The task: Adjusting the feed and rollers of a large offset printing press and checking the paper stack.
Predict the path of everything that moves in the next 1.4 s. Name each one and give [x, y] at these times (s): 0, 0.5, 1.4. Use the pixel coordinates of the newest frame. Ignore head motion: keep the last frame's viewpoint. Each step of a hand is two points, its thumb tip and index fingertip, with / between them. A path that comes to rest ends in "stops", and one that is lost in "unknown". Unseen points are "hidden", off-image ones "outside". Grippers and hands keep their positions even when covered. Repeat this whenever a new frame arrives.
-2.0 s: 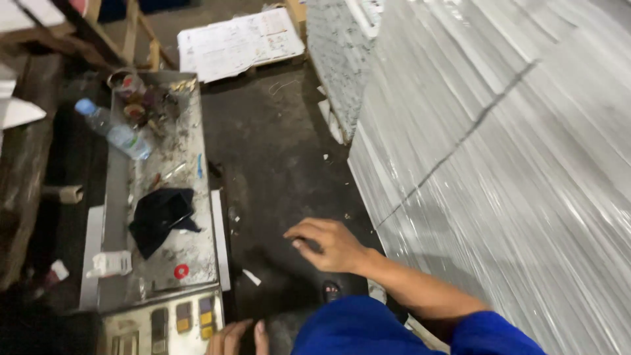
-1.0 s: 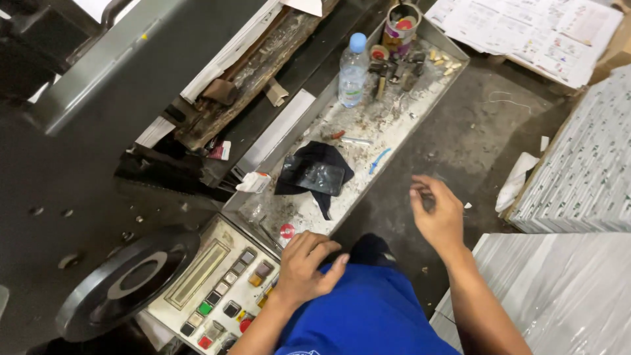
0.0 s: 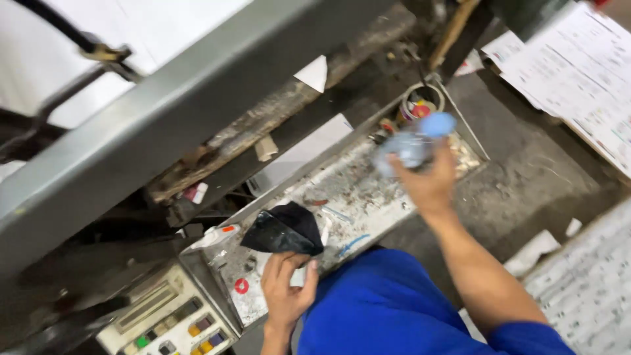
clear plastic water bottle with blue cap: [412, 147] [460, 125] [462, 133]
left hand: [312, 260]/[305, 257] [326, 257]/[317, 257] [317, 268]/[304, 265]
right hand: [389, 156]/[418, 131] [445, 133]/[472, 119] [444, 161]/[493, 144]

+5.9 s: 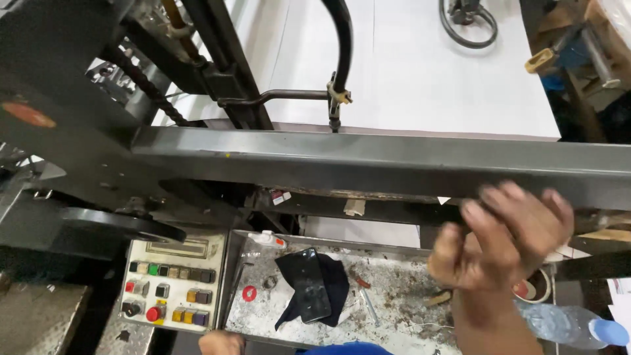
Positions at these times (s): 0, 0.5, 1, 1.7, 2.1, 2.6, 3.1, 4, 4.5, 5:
right hand: [453, 228]/[468, 207] [345, 158]/[382, 149] [351, 176]/[387, 162] [363, 176]/[359, 154] [377, 132]/[393, 150] [386, 142]/[393, 157] [376, 151]/[384, 164] [400, 158]/[407, 169] [392, 160]/[396, 166] [375, 159]/[389, 173]

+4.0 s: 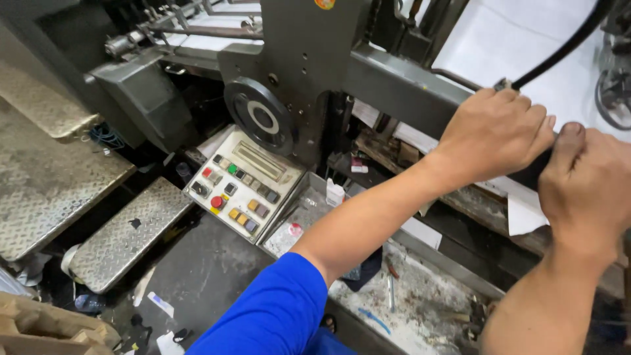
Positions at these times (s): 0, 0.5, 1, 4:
left hand: [553, 122]/[527, 128] [545, 115]/[523, 122] [550, 117]/[530, 125] [541, 126]/[533, 119]
right hand: [572, 151]/[564, 168] [578, 142]/[572, 152] [574, 129]/[576, 147] [564, 153]/[547, 166]

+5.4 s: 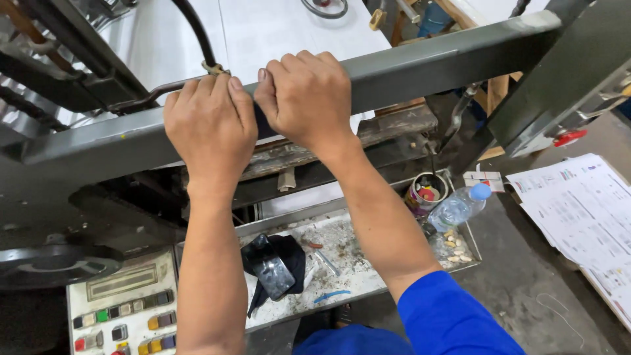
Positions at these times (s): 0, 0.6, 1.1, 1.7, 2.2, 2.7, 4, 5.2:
left hand: [234, 81]/[233, 96] [242, 81]/[238, 95] [245, 87]/[239, 100] [249, 89]/[241, 87] [251, 86]/[241, 88] [253, 82]/[245, 85] [255, 79]/[248, 92] [255, 74]/[253, 88]
right hand: [263, 74]/[275, 83] [279, 80]/[292, 90] [294, 92]/[301, 100] [314, 82]/[309, 89] [296, 76]/[293, 84] [312, 79]/[306, 87] [297, 81]/[303, 91] [286, 71]/[298, 80]

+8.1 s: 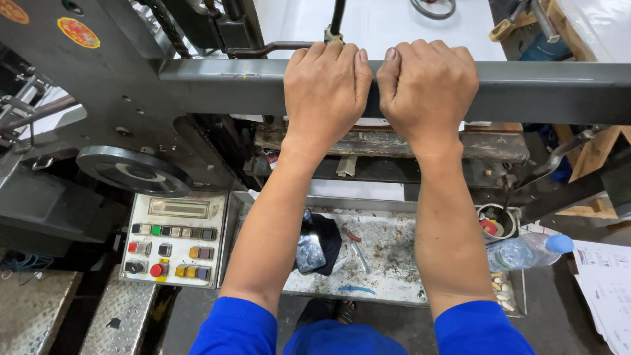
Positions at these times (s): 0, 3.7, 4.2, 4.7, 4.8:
left hand: [363, 53]/[352, 67] [366, 79]/[358, 91] [368, 80]/[359, 88] [370, 72]/[358, 83] [365, 73]/[353, 84]

